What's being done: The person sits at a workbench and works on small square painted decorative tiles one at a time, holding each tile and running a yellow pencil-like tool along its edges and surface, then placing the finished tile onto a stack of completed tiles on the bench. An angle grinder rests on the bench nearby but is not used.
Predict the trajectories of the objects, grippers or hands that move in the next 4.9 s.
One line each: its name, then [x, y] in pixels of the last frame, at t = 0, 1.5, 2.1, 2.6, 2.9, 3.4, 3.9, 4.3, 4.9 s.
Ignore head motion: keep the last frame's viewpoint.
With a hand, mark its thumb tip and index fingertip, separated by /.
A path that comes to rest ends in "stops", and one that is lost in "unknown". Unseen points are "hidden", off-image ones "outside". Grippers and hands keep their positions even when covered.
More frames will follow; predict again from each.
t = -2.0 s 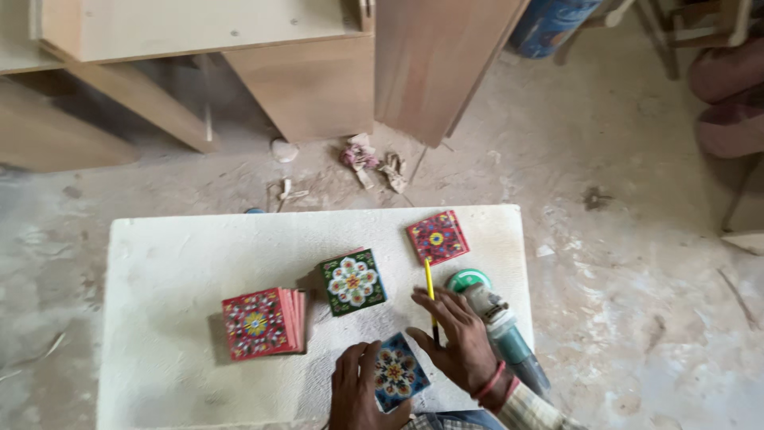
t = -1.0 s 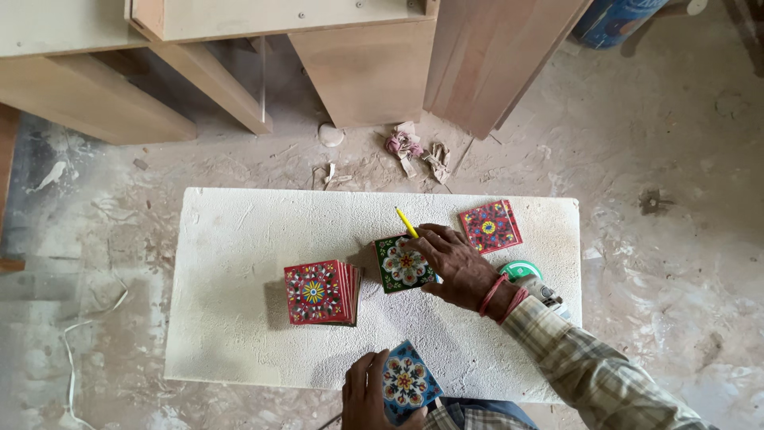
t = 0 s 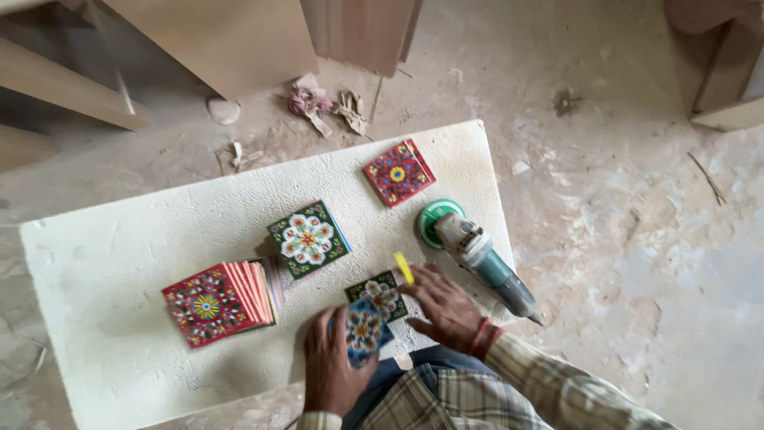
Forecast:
small blue floral tile: [363, 331] [333, 353] [337, 348] [328, 354] [326, 358] [330, 355] [339, 337] [367, 316] [377, 307]
yellow pen: [407, 274] [456, 307] [431, 302] [390, 285] [389, 271] [376, 268] [401, 268] [422, 293] [433, 292]
left hand: [376, 353]/[345, 303] [351, 373]/[308, 332] [355, 369]/[310, 329] [347, 372]/[302, 333] [345, 375]/[299, 339] [349, 373]/[303, 338] [361, 356]/[313, 322] [382, 337]/[343, 297] [394, 327]/[353, 288]
right hand: [404, 322]/[396, 284] [430, 304]/[432, 302] [421, 303]/[416, 297] [388, 324]/[380, 287] [383, 323]/[381, 271] [391, 319]/[365, 270] [375, 323]/[388, 270] [407, 339]/[417, 280] [421, 317]/[420, 301]

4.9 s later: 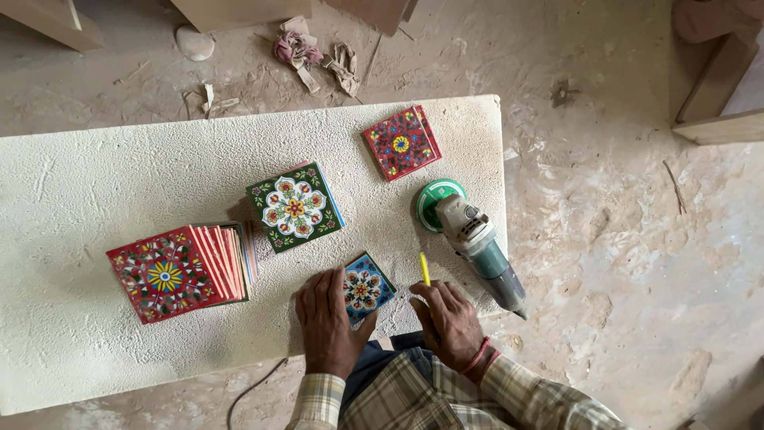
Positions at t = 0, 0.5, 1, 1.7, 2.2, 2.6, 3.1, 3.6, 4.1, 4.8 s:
small blue floral tile: [363, 289] [361, 289] [359, 289] [360, 288] [360, 288] [359, 288] [360, 288] [358, 287] [360, 269] [357, 268]
yellow pen: [427, 279] [411, 269] [409, 267] [407, 270] [406, 268] [406, 267] [406, 263] [389, 274] [341, 285] [329, 285]
left hand: [378, 312]/[339, 267] [381, 309]/[337, 266] [376, 309]/[321, 272] [345, 309]/[322, 298] [345, 309]/[325, 300] [344, 307]/[321, 293] [343, 301]/[313, 284] [342, 299]/[319, 281] [338, 298]/[307, 285] [340, 299]/[305, 284]
right hand: [412, 305]/[413, 288] [382, 295]/[387, 270] [379, 293]/[385, 268] [381, 291]/[383, 271] [381, 292]/[381, 270] [380, 291]/[382, 268] [381, 290]/[381, 263] [374, 309]/[364, 277] [347, 307]/[320, 292] [337, 310]/[307, 290]

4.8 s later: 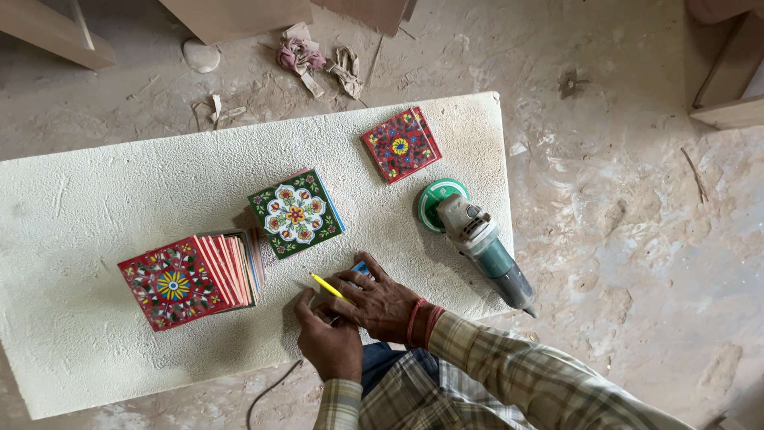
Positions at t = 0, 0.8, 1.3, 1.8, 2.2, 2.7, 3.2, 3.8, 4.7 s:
small blue floral tile: [361, 271] [365, 291] stops
yellow pen: [332, 289] [440, 296] [430, 297] [405, 286] [399, 282] [415, 299] [417, 297] [401, 286] [427, 276]
left hand: [345, 302]/[311, 288] [347, 303]/[329, 294] [346, 304]/[339, 302] [348, 304]/[338, 305] [347, 305]/[332, 301] [348, 303]/[334, 302] [346, 306]/[332, 300] [346, 306]/[333, 301] [378, 321]/[334, 268]
right hand: [341, 313]/[310, 295] [416, 327]/[416, 291] [421, 302]/[415, 273] [402, 292]/[393, 267] [392, 287]/[380, 259] [410, 304]/[396, 280] [413, 302]/[400, 278] [396, 293]/[382, 267] [419, 313]/[412, 277]

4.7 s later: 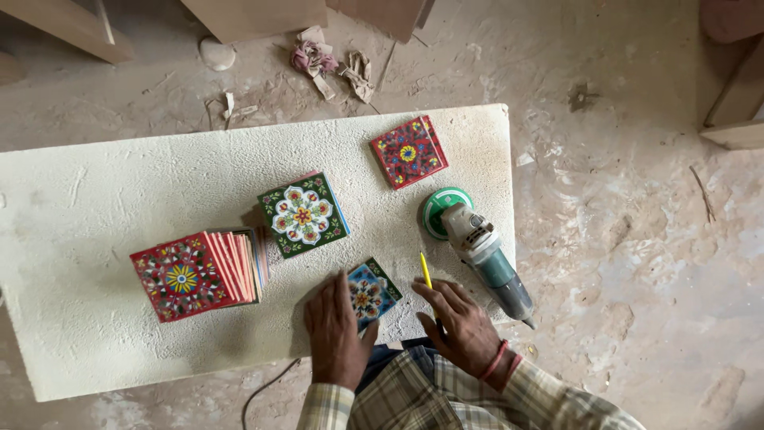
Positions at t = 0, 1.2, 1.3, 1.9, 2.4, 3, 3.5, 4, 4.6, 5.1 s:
small blue floral tile: [365, 297] [330, 329] [337, 326] [346, 311] [342, 311] [343, 310] [342, 313] [316, 343] [362, 300] [374, 285]
yellow pen: [427, 282] [442, 132] [411, 115] [391, 172] [394, 193] [321, 176] [384, 214] [389, 255] [470, 327] [465, 324]
green tile with white flower: [382, 283] [423, 175] [403, 160] stops
green tile with white flower: [302, 215] [302, 215] [302, 215] [302, 215] [302, 215] [300, 217] [338, 247] [364, 284] [378, 277] hidden
left hand: [378, 324]/[337, 269] [350, 350]/[302, 301] [354, 347]/[310, 297] [360, 335]/[324, 285] [356, 335]/[319, 286] [357, 336]/[320, 288] [354, 339]/[317, 292] [330, 369]/[293, 316] [370, 327]/[342, 273] [380, 309]/[358, 257]
right hand: [418, 318]/[412, 282] [427, 209]/[426, 142] [407, 191]/[396, 113] [370, 244]/[369, 156] [380, 207]/[380, 198] [309, 261]/[280, 202] [345, 287]/[336, 226] [377, 311]/[361, 273] [437, 351]/[441, 333] [433, 351]/[439, 336]

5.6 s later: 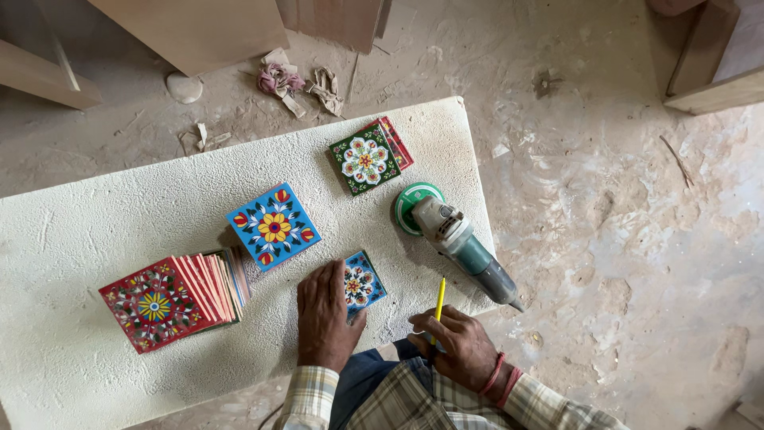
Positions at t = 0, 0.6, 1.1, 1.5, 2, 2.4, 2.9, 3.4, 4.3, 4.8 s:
yellow pen: [438, 308] [413, 263] [404, 253] [401, 251] [398, 250] stops
left hand: [367, 311]/[339, 259] [367, 313]/[340, 253] [368, 310]/[337, 254] [342, 296]/[294, 273] [331, 299]/[301, 287] [332, 296]/[310, 289] [331, 299]/[311, 292] [333, 296]/[307, 284] [332, 298]/[307, 278] [338, 307]/[310, 295]
right hand: [412, 341]/[414, 324] [373, 291]/[382, 270] [363, 278]/[371, 255] [365, 274]/[370, 252] [364, 276]/[368, 257] [362, 276]/[367, 256] [366, 278]/[370, 258] [366, 278]/[368, 257] [378, 284]/[363, 253] [378, 283]/[366, 255]

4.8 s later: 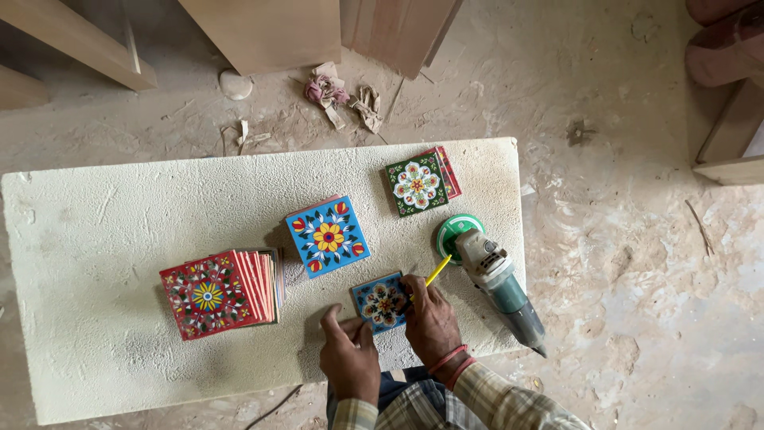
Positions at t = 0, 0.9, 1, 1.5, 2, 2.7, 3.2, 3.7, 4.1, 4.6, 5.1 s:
small blue floral tile: [382, 303] [382, 304] [381, 305] [387, 301] [397, 295] stops
yellow pen: [434, 274] [437, 274] [436, 275] [436, 274] [438, 283] [448, 314] [426, 299] [429, 310] [433, 331] [427, 298] [422, 299]
left hand: [367, 323]/[341, 307] [368, 331]/[349, 322] [368, 332]/[350, 323] [385, 335]/[364, 288] [392, 326]/[385, 278] [398, 328]/[388, 275] stops
right hand: [412, 306]/[406, 277] [413, 306]/[408, 276] [413, 306]/[408, 276] [411, 304]/[407, 276] [405, 307]/[411, 288] [442, 321]/[436, 289] [420, 306]/[417, 277] [424, 318]/[419, 293] [439, 352]/[431, 328] [422, 304]/[420, 278] [427, 322]/[420, 295]

